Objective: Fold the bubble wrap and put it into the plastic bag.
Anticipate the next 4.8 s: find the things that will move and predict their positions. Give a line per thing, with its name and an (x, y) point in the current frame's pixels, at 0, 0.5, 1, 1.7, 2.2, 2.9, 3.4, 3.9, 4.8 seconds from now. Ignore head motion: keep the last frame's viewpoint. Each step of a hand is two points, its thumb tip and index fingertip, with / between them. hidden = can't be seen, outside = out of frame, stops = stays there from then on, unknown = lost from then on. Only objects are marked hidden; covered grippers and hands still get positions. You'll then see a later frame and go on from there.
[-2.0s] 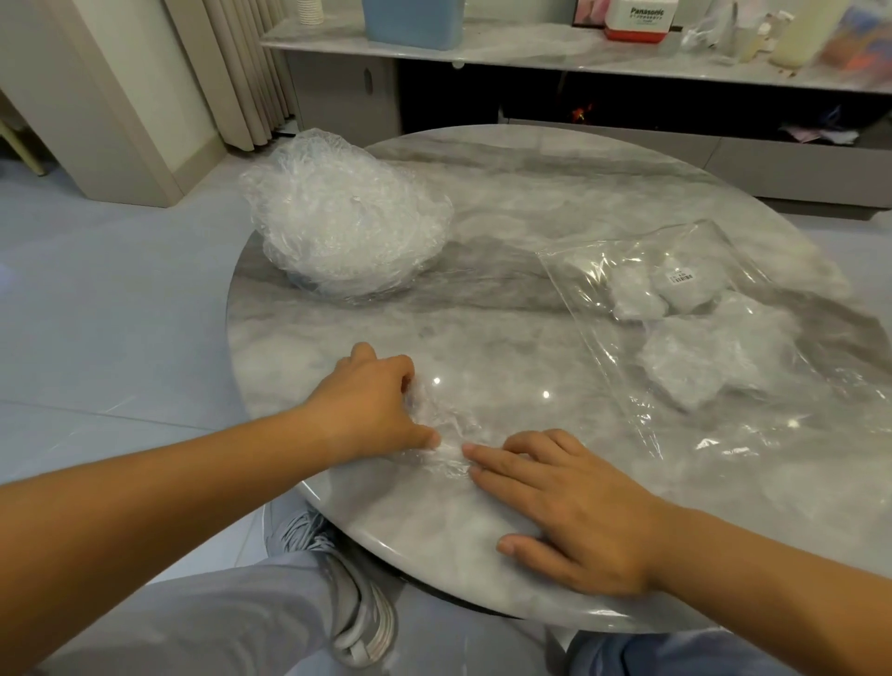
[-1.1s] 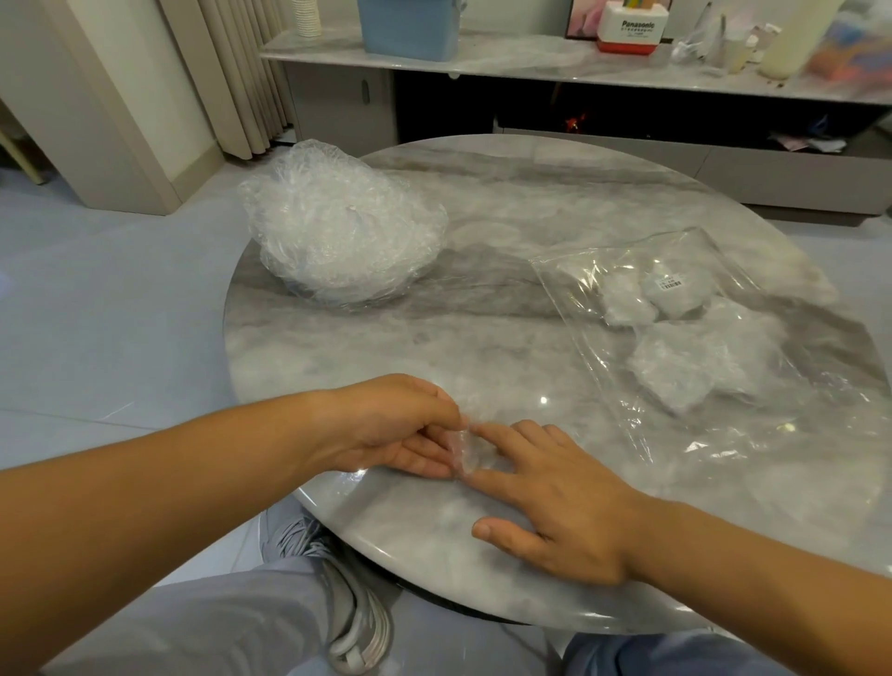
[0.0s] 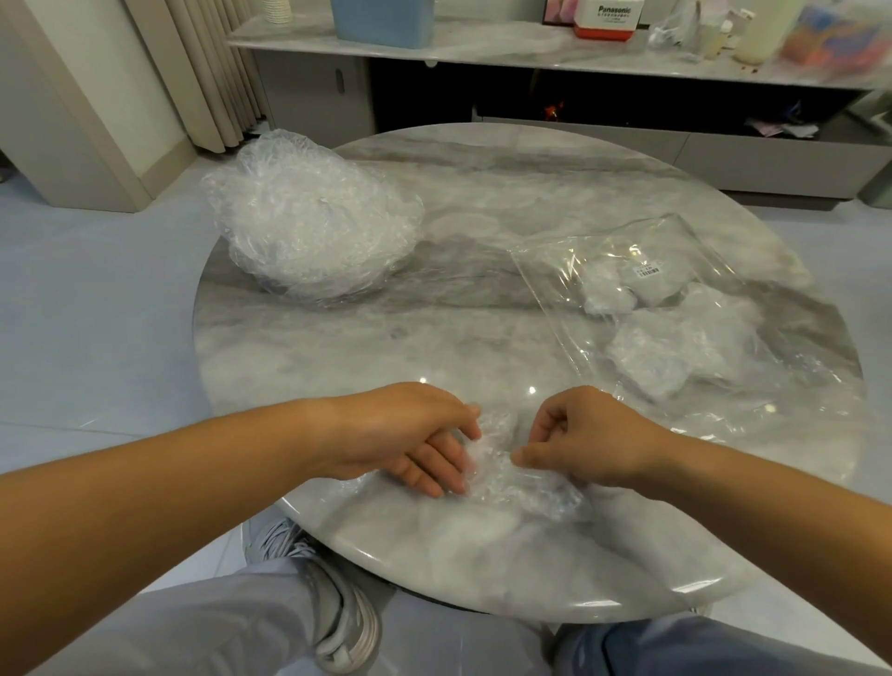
clear bubble wrap piece: (513, 467) (521, 450) (483, 443) (486, 446) (505, 435) (704, 356) (752, 431) (735, 444) (712, 381)
clear plastic bag: (672, 332) (672, 332) (672, 332) (672, 332) (672, 332) (672, 332) (699, 335) (704, 340) (706, 330)
left hand: (474, 411)/(475, 442) (466, 361)/(488, 432) (471, 356)/(508, 424) (466, 374)/(462, 430) (482, 361)/(491, 419) (685, 329)/(680, 334) (721, 494)/(685, 453) (698, 476)/(695, 377) (650, 463)/(642, 389)
right hand: (510, 457)/(541, 456) (521, 400)/(525, 420) (500, 445)/(485, 408) (508, 512)/(478, 471) (537, 439)/(517, 434) (753, 312)/(712, 338) (788, 364)/(744, 434) (759, 366)/(711, 443) (753, 379)/(768, 423)

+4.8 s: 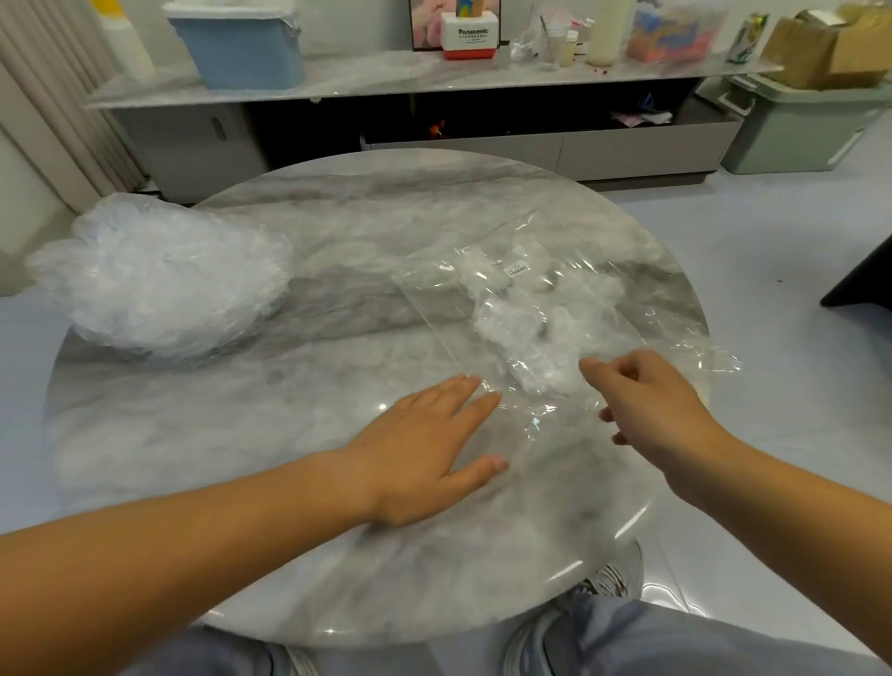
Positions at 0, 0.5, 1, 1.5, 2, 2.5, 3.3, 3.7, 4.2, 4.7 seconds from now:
clear bubble wrap piece: hidden hidden (180, 285) (267, 456) (318, 477) (331, 432) (341, 437) (344, 434) (349, 436) (336, 437)
clear plastic bag: (546, 321) (524, 321) stops
left hand: (501, 460)/(498, 387) (221, 318)/(222, 319) (186, 345)/(192, 310) (304, 581)/(329, 539) (291, 581)/(299, 554) (316, 485)/(317, 486) (311, 457)/(296, 456) (317, 420)/(294, 377) (277, 379)/(318, 412) (277, 373)/(302, 387)
right hand: (582, 360)/(604, 397) (275, 319)/(284, 351) (186, 287)/(206, 314) (332, 487)/(342, 456) (351, 558)/(373, 506) (371, 505)/(383, 490) (382, 441)/(393, 448) (382, 447)/(387, 397) (371, 403)/(370, 406) (352, 391)/(355, 399)

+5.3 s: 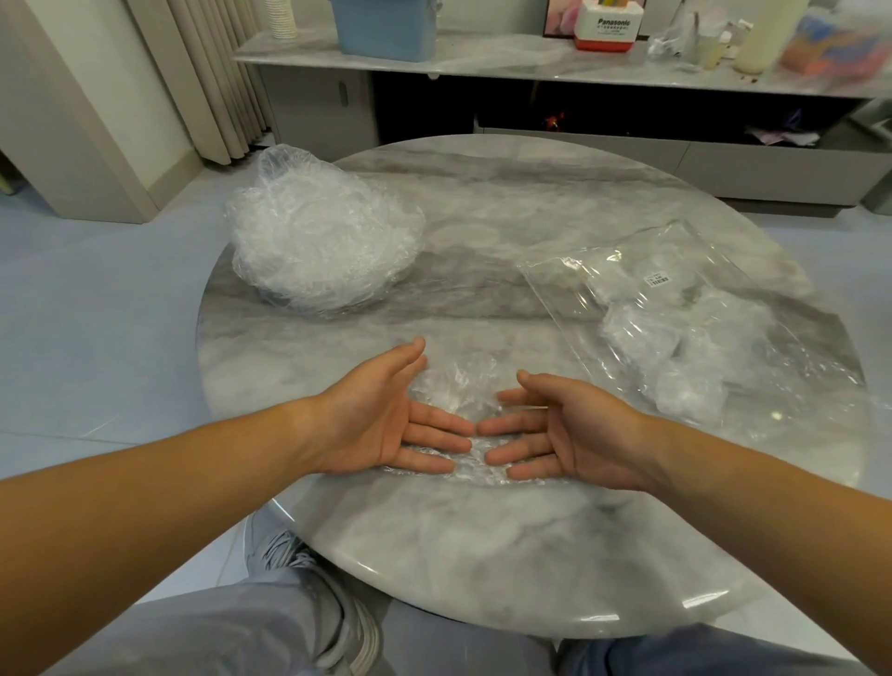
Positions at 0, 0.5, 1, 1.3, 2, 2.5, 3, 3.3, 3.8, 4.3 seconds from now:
clear bubble wrap piece: (471, 421) (485, 446) (485, 453) (471, 454) (461, 455) (455, 440) (510, 455) (528, 442) (521, 444) (494, 445)
left hand: (426, 342)/(428, 357) (412, 346)/(439, 404) (458, 432)/(437, 449) (456, 434)/(438, 450) (457, 437)/(412, 434) (444, 401)/(432, 410) (481, 384)/(495, 434) (481, 378)/(495, 427) (484, 353)/(512, 420) (478, 362)/(491, 406)
right hand: (514, 378)/(493, 405) (554, 378)/(538, 417) (519, 405)/(543, 435) (501, 495)/(498, 483) (497, 500)/(485, 440) (479, 540)/(459, 478) (517, 490)/(505, 485) (545, 379)/(548, 374) (527, 379)/(531, 414) (508, 466)/(478, 468)

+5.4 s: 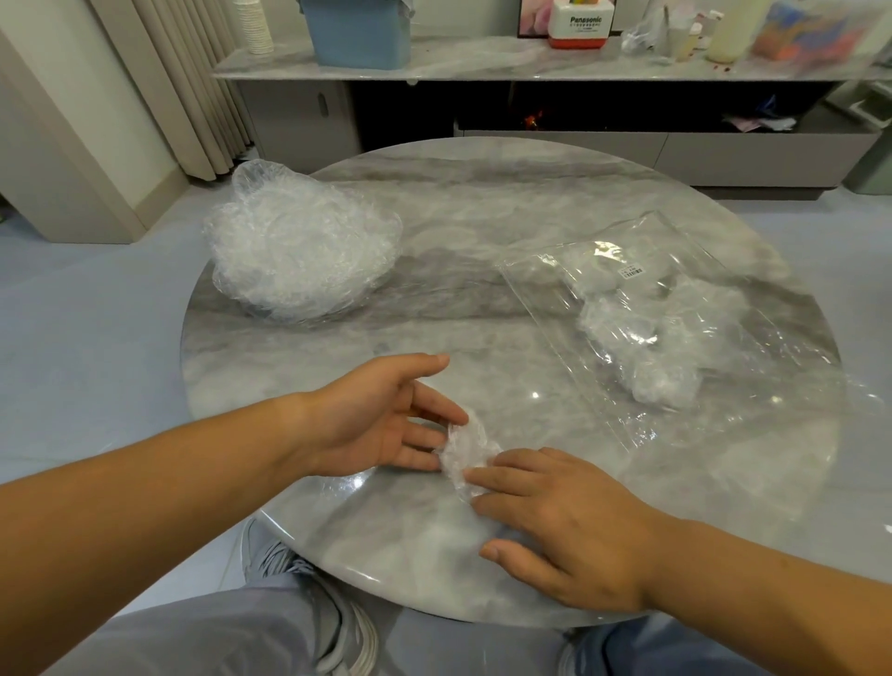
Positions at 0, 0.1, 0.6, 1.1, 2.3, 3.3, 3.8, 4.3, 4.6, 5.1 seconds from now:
clear bubble wrap piece: (468, 454) (470, 448) (632, 374) (749, 409) (686, 376) hidden hidden hidden hidden hidden
clear bubble wrap piece: hidden hidden hidden hidden hidden hidden hidden (320, 256) (358, 304) (446, 395)
clear plastic bag: (658, 328) (658, 328) (658, 328) (671, 327) (693, 331) (703, 337) (672, 334) stops
left hand: (452, 366)/(468, 429) (448, 355)/(471, 418) (583, 270)/(602, 325) (722, 462)/(683, 459) (691, 485)/(678, 404) (603, 415)/(582, 380) (319, 262)/(322, 263) (328, 302)/(329, 279) (370, 401)/(387, 353) (434, 508)/(463, 469)
right hand: (480, 544)/(471, 511) (493, 498)/(477, 473) (688, 312)/(631, 365) (797, 321)/(741, 398) (754, 357)/(691, 396) (657, 338)/(644, 377) (376, 262)/(373, 277) (309, 210)/(318, 217) (379, 259)/(401, 298) (520, 397)/(567, 432)

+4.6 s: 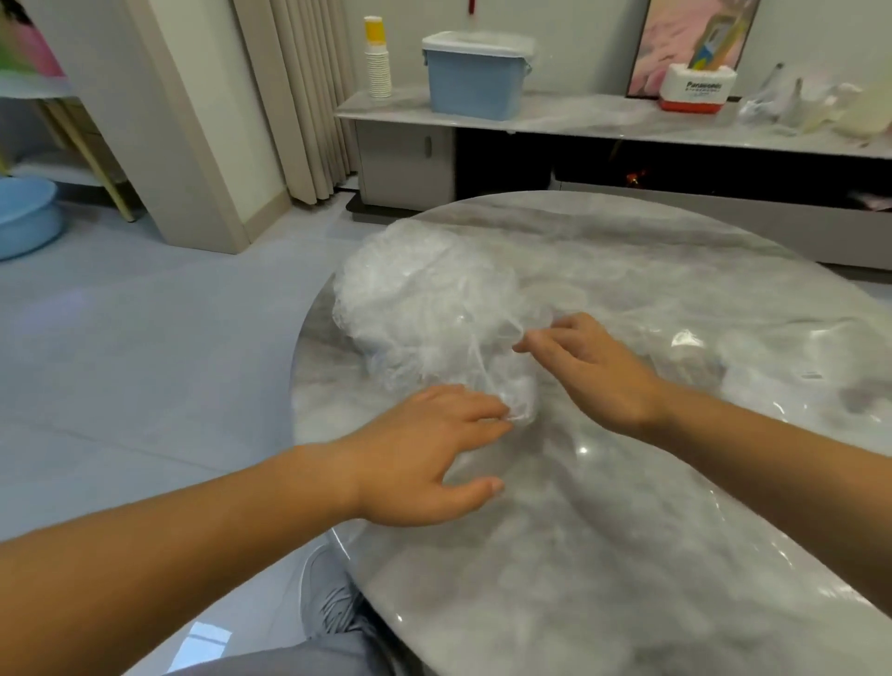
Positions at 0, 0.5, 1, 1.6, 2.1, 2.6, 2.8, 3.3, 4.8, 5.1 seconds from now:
clear bubble wrap piece: (491, 369) (588, 491) (599, 511) (606, 529) (602, 533) (606, 528) (602, 521) (600, 517) (585, 513) (587, 521)
left hand: (499, 481)/(511, 424) (582, 637)/(608, 588) (542, 599)/(567, 567) (546, 603)/(552, 566) (558, 598)/(554, 587) (575, 535)/(559, 547) (591, 534)/(571, 549) (582, 521)/(562, 542) (544, 505)/(523, 496) (547, 456)/(541, 469)
right hand: (527, 328)/(529, 365) (680, 513)/(724, 560) (631, 556)/(598, 483) (666, 635)/(681, 636) (645, 660)/(626, 598) (629, 655)/(632, 598) (611, 632)/(637, 565) (616, 610)/(619, 578) (630, 530)/(646, 536) (646, 499)/(672, 496)

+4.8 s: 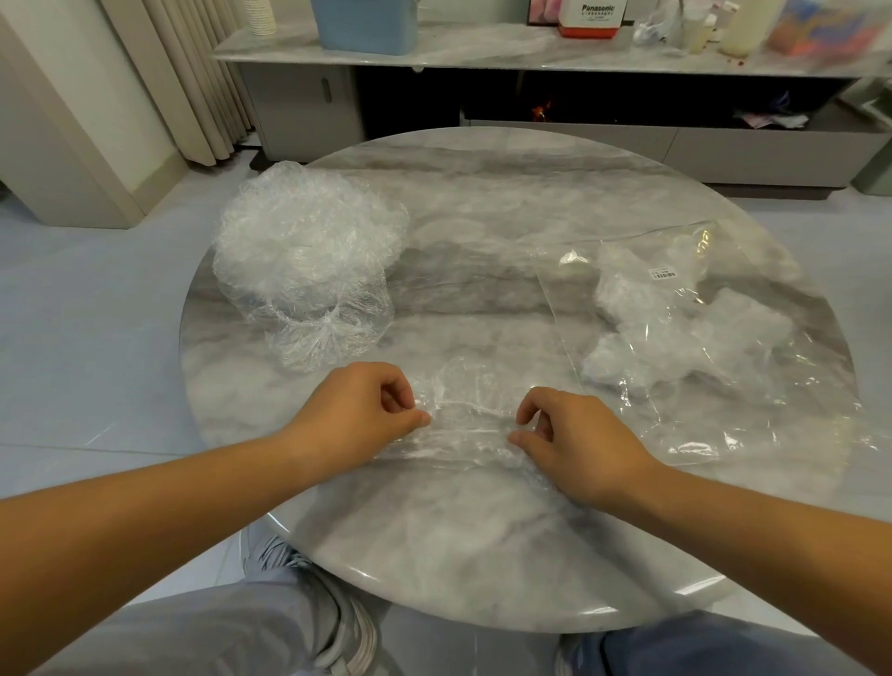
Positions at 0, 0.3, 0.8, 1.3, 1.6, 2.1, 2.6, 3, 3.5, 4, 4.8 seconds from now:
clear bubble wrap piece: (468, 418) (462, 422) (463, 420) (463, 447) (467, 446) (446, 447) (436, 450) (418, 447) (427, 443) (478, 450) (519, 456)
left hand: (431, 418)/(410, 412) (423, 371)/(417, 383) (432, 404)/(430, 389) (417, 359)/(418, 389) (435, 402)/(413, 417) (438, 445)/(411, 416) (427, 442)/(382, 414) (426, 442)/(388, 407) (433, 407)/(418, 414) (462, 386)/(471, 424) (463, 364)/(476, 421)
right hand: (509, 427)/(521, 429) (513, 395)/(533, 388) (498, 421)/(494, 392) (521, 388)/(513, 419) (515, 398)/(530, 449) (471, 489)/(459, 458) (478, 519)/(455, 480) (458, 514)/(432, 453) (457, 525)/(428, 460) (502, 509)/(481, 477) (524, 402)/(538, 423)

